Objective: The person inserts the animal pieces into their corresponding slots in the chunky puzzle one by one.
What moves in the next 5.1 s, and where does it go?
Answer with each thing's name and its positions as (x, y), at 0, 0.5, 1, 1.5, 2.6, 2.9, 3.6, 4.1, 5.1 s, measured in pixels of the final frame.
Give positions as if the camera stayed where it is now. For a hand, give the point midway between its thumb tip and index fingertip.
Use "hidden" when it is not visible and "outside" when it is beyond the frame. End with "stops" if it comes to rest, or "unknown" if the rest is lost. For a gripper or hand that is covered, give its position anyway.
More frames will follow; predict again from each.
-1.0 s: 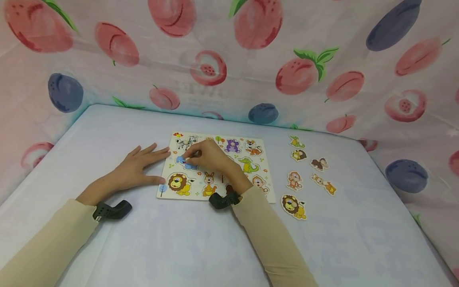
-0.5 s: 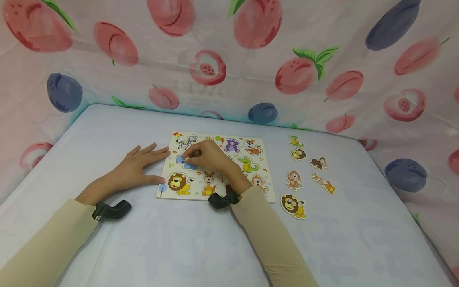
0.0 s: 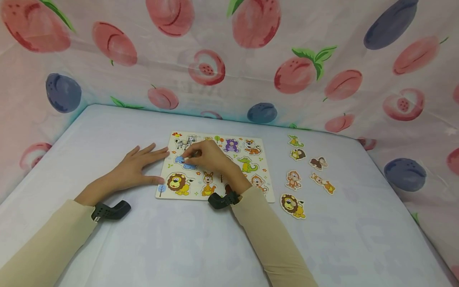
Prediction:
right hand: (185, 160) (186, 160) (185, 160) (186, 160) (227, 155) (248, 153) (282, 145) (296, 145) (299, 151)

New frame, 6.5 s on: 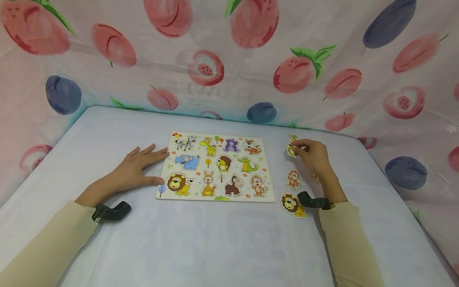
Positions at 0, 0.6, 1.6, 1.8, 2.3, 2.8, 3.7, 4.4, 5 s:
brown hedgehog puzzle piece: (294, 150) (288, 147) (269, 144) (264, 143) (252, 146) (242, 147) (233, 152) (227, 160) (225, 163)
right hand: (294, 146) (287, 143) (267, 140) (263, 139) (251, 140) (241, 143) (232, 148) (227, 155) (224, 159)

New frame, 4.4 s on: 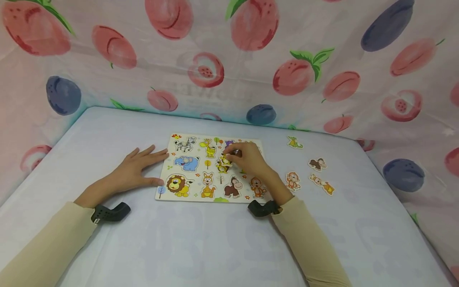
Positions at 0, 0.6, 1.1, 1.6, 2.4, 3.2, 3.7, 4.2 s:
right hand: (226, 156) (223, 160) (222, 162) (222, 162) (222, 163) (224, 164) (237, 158) (262, 153)

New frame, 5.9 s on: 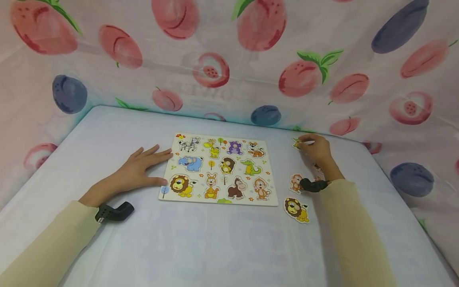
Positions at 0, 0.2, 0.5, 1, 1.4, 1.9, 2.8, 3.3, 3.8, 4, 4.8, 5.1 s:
green crocodile puzzle piece: (299, 143) (299, 143) (298, 143) (298, 144) (297, 144) (298, 142) (295, 142) (289, 145) (279, 149) (274, 151) (261, 159) (255, 164)
right hand: (300, 142) (301, 142) (300, 143) (299, 142) (300, 142) (300, 139) (297, 140) (291, 141) (281, 145) (276, 147) (263, 155) (256, 160)

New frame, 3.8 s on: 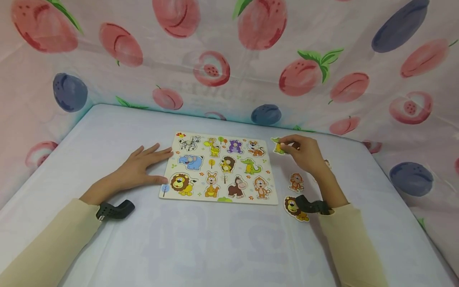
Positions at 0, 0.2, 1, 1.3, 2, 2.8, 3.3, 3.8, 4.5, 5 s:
green crocodile puzzle piece: (280, 147) (275, 149) (261, 157) (255, 162) (251, 166) stops
right hand: (281, 144) (276, 146) (263, 153) (256, 159) (252, 163) stops

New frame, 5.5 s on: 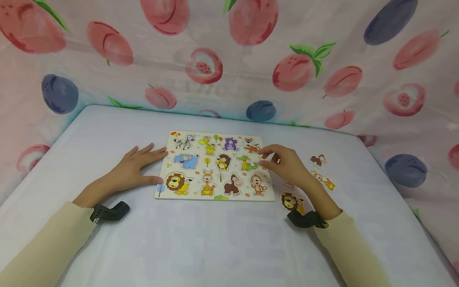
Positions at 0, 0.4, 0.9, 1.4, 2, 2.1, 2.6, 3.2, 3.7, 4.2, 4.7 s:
yellow lion puzzle piece: (292, 203) (292, 203) (292, 203) (292, 205) (292, 205) (292, 204) (292, 204) (290, 203) (283, 196) (268, 191) (254, 186)
right hand: (260, 159) (276, 174) (291, 192) (293, 202) (293, 202) (293, 203) (293, 202) (292, 201) (283, 196) (269, 190) (254, 185)

